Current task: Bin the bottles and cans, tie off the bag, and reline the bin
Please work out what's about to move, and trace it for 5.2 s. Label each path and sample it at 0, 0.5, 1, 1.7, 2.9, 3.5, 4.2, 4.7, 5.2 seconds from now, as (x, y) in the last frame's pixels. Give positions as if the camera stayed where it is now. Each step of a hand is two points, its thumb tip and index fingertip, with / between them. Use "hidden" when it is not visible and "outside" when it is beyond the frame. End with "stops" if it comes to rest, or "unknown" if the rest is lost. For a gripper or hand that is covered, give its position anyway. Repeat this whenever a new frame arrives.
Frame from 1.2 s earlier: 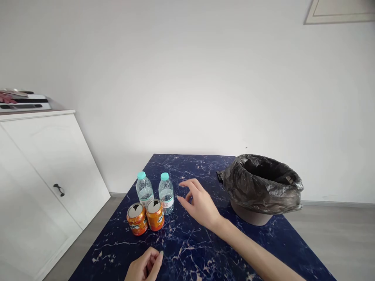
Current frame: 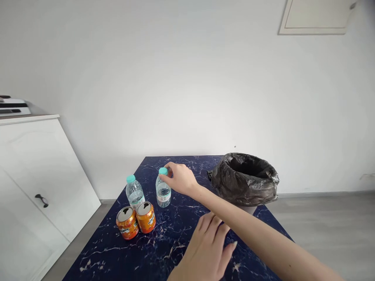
clear water bottle with teal cap: (163, 189) (157, 199) (159, 198) (160, 163) (203, 172) (200, 174) (204, 191) stops
gray-mauve plastic waste bin: (244, 187) (244, 187) (245, 195) (207, 213) (203, 209) stops
black plastic trash bag: (245, 180) (247, 179) (247, 186) (209, 202) (203, 196) (207, 202) (209, 205) (206, 209) (206, 209)
left hand: (231, 245)/(232, 228) (258, 189)/(250, 179) (254, 197)/(249, 196) (209, 210)/(209, 208) (233, 226)/(227, 213) (246, 213)/(246, 220) (256, 234)/(252, 244) (140, 239)/(134, 230) (130, 197)/(117, 192)
right hand: (160, 176)/(163, 173) (149, 186)/(153, 181) (154, 186)/(159, 181) (164, 148)/(169, 148) (203, 153)/(208, 153) (202, 159)/(203, 158) (206, 174)/(203, 170) (219, 175)/(216, 178) (271, 201)/(267, 201)

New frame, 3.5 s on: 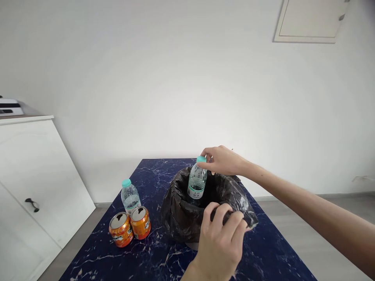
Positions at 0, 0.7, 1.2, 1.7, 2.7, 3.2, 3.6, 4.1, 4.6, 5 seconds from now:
clear water bottle with teal cap: (197, 179) (202, 196) stops
clear water bottle with teal cap: (131, 197) (131, 197) (131, 197) (131, 197) (132, 196) (174, 151) (199, 186) (192, 191) (193, 194) (203, 198)
black plastic trash bag: (205, 208) (207, 211) (204, 215) (204, 215) (205, 213) (202, 213) stops
left hand: (244, 220)/(244, 227) (254, 243)/(251, 253) (135, 248)/(129, 238) (126, 203)/(113, 197) (133, 181)/(123, 177) (164, 141)/(148, 122) (204, 174)/(201, 154) (170, 181)/(163, 173) (127, 221)/(124, 217) (110, 235)/(103, 228)
right hand: (200, 164)/(201, 162) (204, 179)/(201, 174) (216, 181)/(214, 184) (269, 207)/(265, 206) (254, 210)/(251, 216) (256, 176)/(250, 182) (204, 179)/(197, 155) (190, 190)/(188, 182) (191, 197)/(185, 185) (201, 188)/(194, 181)

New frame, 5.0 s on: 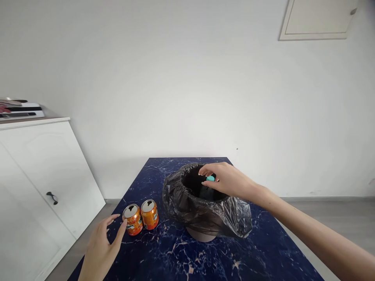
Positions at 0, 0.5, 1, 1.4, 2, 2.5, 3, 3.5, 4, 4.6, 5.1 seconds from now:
clear water bottle with teal cap: (207, 190) (205, 188) (203, 192) (200, 188) (191, 184) stops
orange soda can: (133, 219) (133, 219) (133, 219) (133, 219) (129, 219) (141, 184) (206, 181) (199, 190) (201, 193) (198, 188) (208, 185)
left hand: (125, 221)/(117, 216) (136, 215)/(129, 206) (136, 216)/(130, 207) (136, 216)/(129, 207) (134, 212)/(128, 207) (154, 190)/(131, 169) (189, 200)/(191, 187) (188, 205)/(190, 192) (182, 208)/(186, 191) (183, 208)/(187, 190) (207, 215)/(208, 200)
right hand: (205, 182)/(199, 175) (213, 201)/(214, 200) (208, 192)/(207, 192) (196, 184)/(194, 184) (194, 175)/(192, 171) (174, 201)/(158, 159) (204, 186)/(201, 166) (199, 201)/(193, 183) (201, 189)/(197, 182) (197, 196)/(197, 184) (209, 193)/(208, 180)

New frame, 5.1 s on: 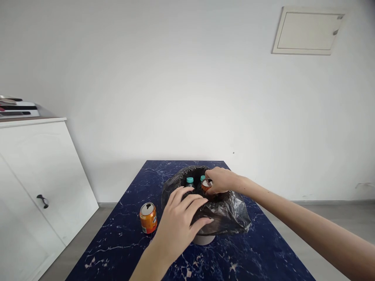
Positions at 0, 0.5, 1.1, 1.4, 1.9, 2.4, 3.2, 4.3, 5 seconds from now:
orange soda can: (207, 187) (210, 193) (208, 199) hidden hidden hidden hidden hidden hidden
orange soda can: (148, 218) (148, 218) (148, 218) (150, 219) (137, 196) (209, 181) (219, 190) stops
black plastic trash bag: (206, 204) (206, 202) (204, 201) (199, 203) (198, 202) (205, 204) (208, 201) (200, 196) (203, 170)
left hand: (207, 216)/(208, 202) (208, 217)/(215, 220) (200, 221)/(203, 213) (153, 208)/(138, 198) (141, 197)/(126, 188) (202, 181)/(200, 162) (196, 180)/(194, 175) (172, 172)/(170, 168) (157, 146)/(154, 139)
right hand: (209, 195)/(207, 183) (209, 204)/(213, 191) (202, 183)/(204, 182) (203, 181)/(203, 183) (207, 188)/(206, 189) (218, 190)/(214, 193) (232, 171)/(229, 173) (228, 179)/(221, 168) (248, 145)/(245, 147)

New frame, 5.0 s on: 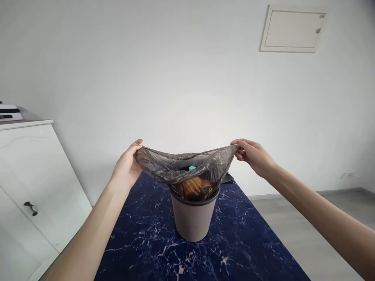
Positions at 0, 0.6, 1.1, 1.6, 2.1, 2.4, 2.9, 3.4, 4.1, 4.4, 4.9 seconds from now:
black plastic trash bag: (189, 170) (189, 187) (189, 190) (192, 176) (193, 175) (193, 176) (192, 177) (191, 178) (191, 178) (193, 184) (191, 184)
left hand: (143, 148)/(141, 141) (136, 183)/(143, 176) (147, 193)/(146, 192) (146, 160)/(139, 171) (152, 161)/(146, 165) (146, 160)/(146, 158) (153, 169)/(142, 176) unknown
right hand: (234, 144)/(232, 145) (249, 173)/(235, 171) (234, 183)/(236, 189) (239, 159)/(246, 170) (243, 158)/(242, 159) (247, 157)/(241, 157) (236, 169)/(247, 173) (244, 161)/(241, 169) (229, 193)/(218, 185) (246, 184)/(245, 185) (220, 156)/(224, 167)

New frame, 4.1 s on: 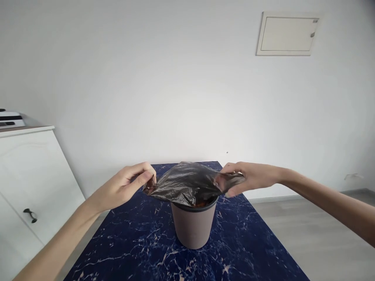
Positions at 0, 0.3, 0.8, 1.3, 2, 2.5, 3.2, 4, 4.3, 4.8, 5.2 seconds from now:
black plastic trash bag: (190, 184) (192, 190) (191, 190) (194, 193) (188, 181) (188, 180) (190, 182) (190, 185) (191, 185) (193, 188) (192, 183)
left hand: (154, 172)/(152, 187) (162, 188)/(148, 199) (156, 191)/(155, 181) (153, 180)/(147, 183) (145, 168)/(136, 176) (137, 162)/(141, 166) (143, 173)/(137, 166) (145, 169)/(141, 172) (140, 173)/(145, 170) (153, 174)/(147, 182) (147, 166)/(153, 168)
right hand: (228, 199)/(218, 190) (247, 188)/(245, 190) (219, 161)/(224, 171) (239, 192)/(234, 188) (230, 167)/(237, 174) (238, 158)/(237, 161) (230, 167)/(247, 169) (230, 166)/(234, 170) (236, 166)/(232, 171) (230, 173)/(238, 179) (231, 161)/(237, 168)

